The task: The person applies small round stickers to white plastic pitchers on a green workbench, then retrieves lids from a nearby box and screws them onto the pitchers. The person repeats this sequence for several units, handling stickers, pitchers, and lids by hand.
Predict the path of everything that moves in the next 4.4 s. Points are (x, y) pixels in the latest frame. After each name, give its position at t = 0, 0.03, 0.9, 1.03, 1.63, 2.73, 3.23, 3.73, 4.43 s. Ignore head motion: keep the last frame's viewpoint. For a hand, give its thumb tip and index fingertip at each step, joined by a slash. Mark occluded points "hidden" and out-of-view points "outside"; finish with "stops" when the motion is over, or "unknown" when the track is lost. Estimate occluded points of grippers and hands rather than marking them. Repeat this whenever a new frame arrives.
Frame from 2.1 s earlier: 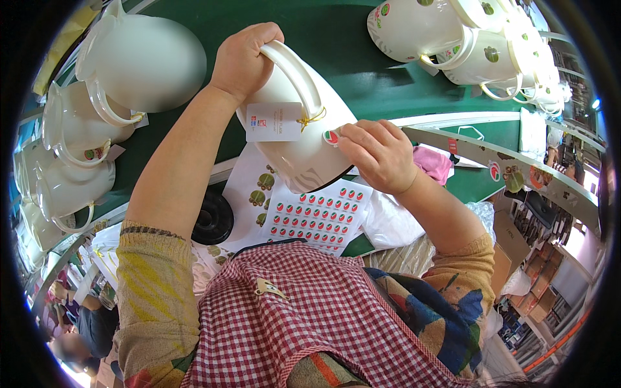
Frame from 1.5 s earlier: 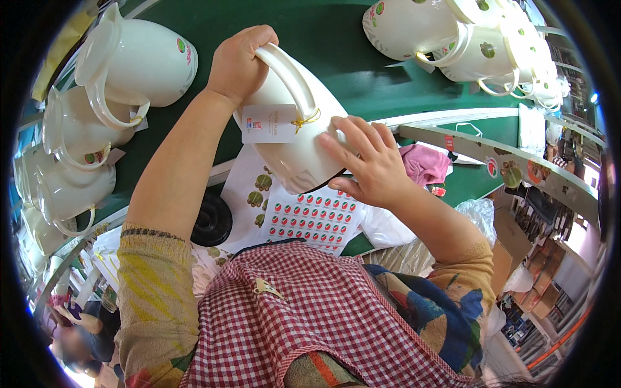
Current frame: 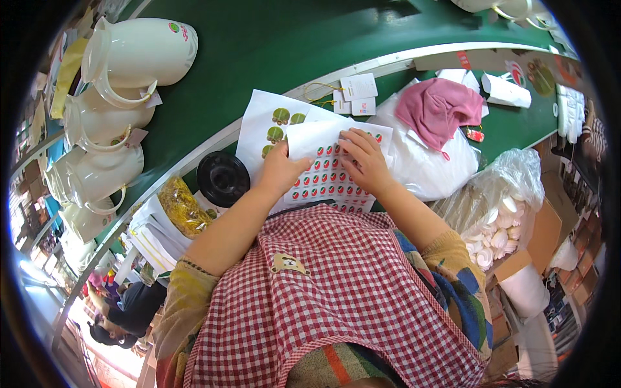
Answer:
white plastic pitcher: (141, 53) (141, 53) (141, 53) (141, 53) (141, 53) (251, 68) (251, 67) (250, 66) outside
small round red-green sticker: hidden hidden (333, 151) (331, 149) (333, 117) (271, 55) (274, 54) hidden hidden
left hand: (310, 161)/(303, 146) (311, 160)/(305, 146) (321, 164)/(318, 147) (321, 161)/(318, 144) (118, 102)/(125, 85) (187, 36)/(194, 28) (189, 33)/(195, 27) (191, 32)/(195, 26) outside
right hand: (344, 161)/(341, 144) (343, 160)/(341, 144) (332, 165)/(334, 160) (335, 160)/(336, 156) (346, 123)/(343, 122) (300, 66)/(289, 58) (298, 66)/(291, 59) (287, 93)/(265, 49) (372, 117)/(366, 109)

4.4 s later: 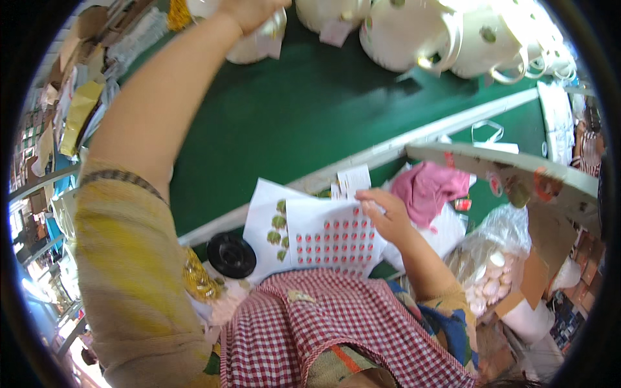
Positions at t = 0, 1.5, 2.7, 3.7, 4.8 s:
white plastic pitcher: (244, 31) hidden (255, 41) stops
white plastic pitcher: (122, 175) (122, 175) (158, 161) (250, 158) (249, 158)
small round red-green sticker: hidden (334, 232) (316, 191) (272, 156) (276, 153)
left hand: (274, 9)/(274, 9) (322, 243)/(321, 229) (114, 163)/(118, 148) (192, 150)/(199, 136) (194, 149)/(200, 136)
right hand: (364, 206)/(359, 198) (336, 244)/(337, 239) (330, 197)/(328, 195) (300, 162)/(286, 159) (306, 168)/(291, 159)

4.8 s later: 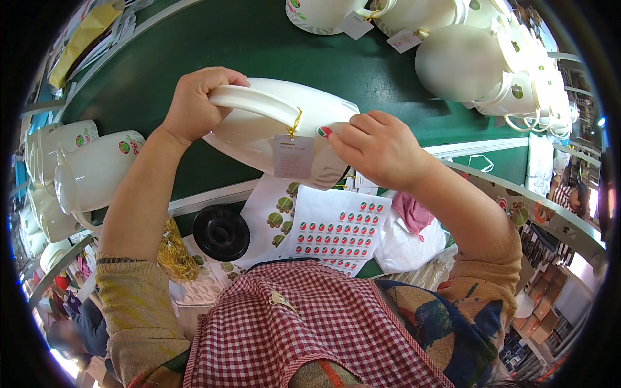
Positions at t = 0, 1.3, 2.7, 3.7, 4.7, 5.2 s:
white plastic pitcher: (283, 129) (434, 68) stops
white plastic pitcher: (97, 170) (97, 170) (97, 170) (97, 170) (269, 136) (272, 141)
sheet of red round stickers: (339, 226) (339, 226) (333, 232) (325, 226) stops
small round red-green sticker: hidden hidden (341, 223) (369, 215) (359, 79) (315, 128)
left hand: (223, 102)/(240, 89) (416, 148)/(440, 144) (309, 237)/(319, 216) (119, 222)/(125, 195) (227, 93)/(241, 81) (223, 91)/(243, 75)
right hand: (349, 156)/(340, 142) (399, 168)/(411, 150) (340, 234)/(341, 229) (374, 214)/(372, 213) (370, 88)/(362, 87) (340, 144)/(333, 134)

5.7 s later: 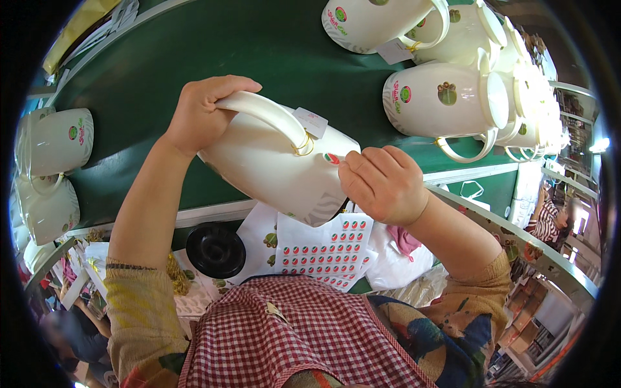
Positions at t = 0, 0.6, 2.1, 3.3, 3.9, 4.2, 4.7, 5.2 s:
white plastic pitcher: (281, 163) (284, 169) (290, 164) (263, 40) outside stops
small round red-green sticker: (332, 158) (348, 192) (336, 173) (319, 77) hidden hidden hidden hidden
left hand: (231, 109)/(255, 90) (227, 124)/(247, 106) (237, 122)/(257, 104) (305, 3)/(310, 5) (267, 38)/(327, 36) (254, 227)/(277, 222) (386, 337)/(405, 320) (385, 310)/(409, 293)
right hand: (353, 176)/(350, 169) (367, 207)/(365, 201) (357, 191)/(353, 183) (371, 232)/(366, 224) (344, 262)/(342, 249) (345, 316)/(348, 305) (396, 326)/(400, 323) (401, 304)/(401, 299)

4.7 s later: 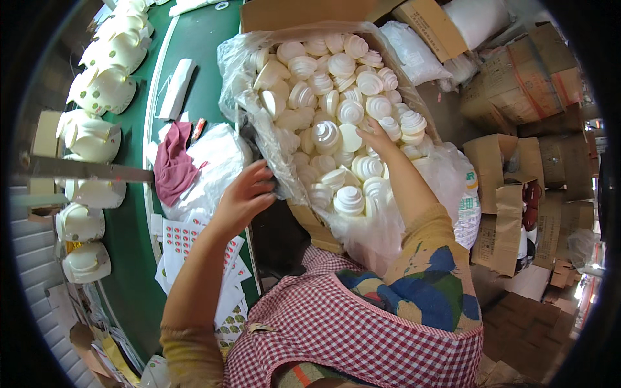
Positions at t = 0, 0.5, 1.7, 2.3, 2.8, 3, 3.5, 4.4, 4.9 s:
white screw lid: hidden hidden (341, 131) (201, 261) (179, 290) (174, 293) stops
white screw lid: hidden hidden (350, 125) (203, 247) (181, 264) stops
white screw lid: hidden hidden hidden hidden hidden hidden hidden (341, 118) (236, 229)
white screw lid: hidden hidden hidden hidden hidden hidden (326, 154) (357, 147) (279, 239)
left hand: (269, 201)/(260, 166) (327, 150)/(297, 122) (349, 145)/(333, 119) (213, 264)/(200, 255) (175, 283)/(154, 285) (206, 221)/(195, 202) (331, 170)/(301, 137) (338, 148)/(352, 133) (268, 243)/(264, 223)
right hand: (355, 130)/(366, 117) (330, 122)/(338, 115) (350, 125)/(346, 113) (203, 258)/(202, 247) (249, 200)/(239, 188) (361, 121)/(362, 118) (328, 122)/(336, 119) (355, 121)/(337, 126) (257, 199)/(250, 201)

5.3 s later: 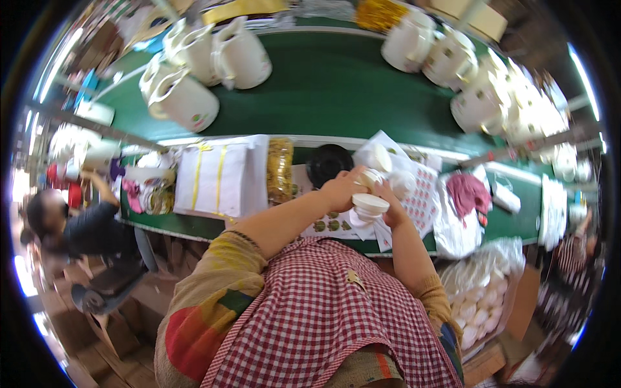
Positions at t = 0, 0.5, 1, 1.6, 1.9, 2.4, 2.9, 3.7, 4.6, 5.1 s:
white screw lid: (376, 158) (376, 158) (376, 158) (376, 158) (376, 158) (368, 168) (345, 131) (199, 34) hidden hidden
white screw lid: (401, 184) (401, 184) (401, 184) (401, 184) (401, 184) (387, 190) (407, 170) (377, 149) hidden hidden
white screw lid: (370, 179) (337, 188) (171, 85) (174, 84) (167, 86) (167, 86) (167, 86) (167, 86) (167, 86) hidden
white screw lid: hidden (392, 179) (309, 64) (231, 33) stops
white screw lid: (370, 206) (373, 187) stops
left hand: (358, 201)/(366, 195) (340, 204)/(341, 174) (178, 94)/(160, 75) (180, 93)/(170, 79) (285, 141)/(299, 121) (356, 180)/(376, 164) (332, 142)/(335, 122) (199, 38)/(193, 27) (146, 89)/(130, 80) (239, 108)/(251, 94)
right hand: (377, 180)/(373, 176) (406, 178)/(400, 171) (320, 64)/(318, 53) (217, 48)/(219, 28) (311, 79)/(311, 65) (383, 209)/(388, 182) (414, 169)/(411, 161) (391, 148)/(380, 137) (399, 183)/(399, 173) (366, 201)/(380, 187)

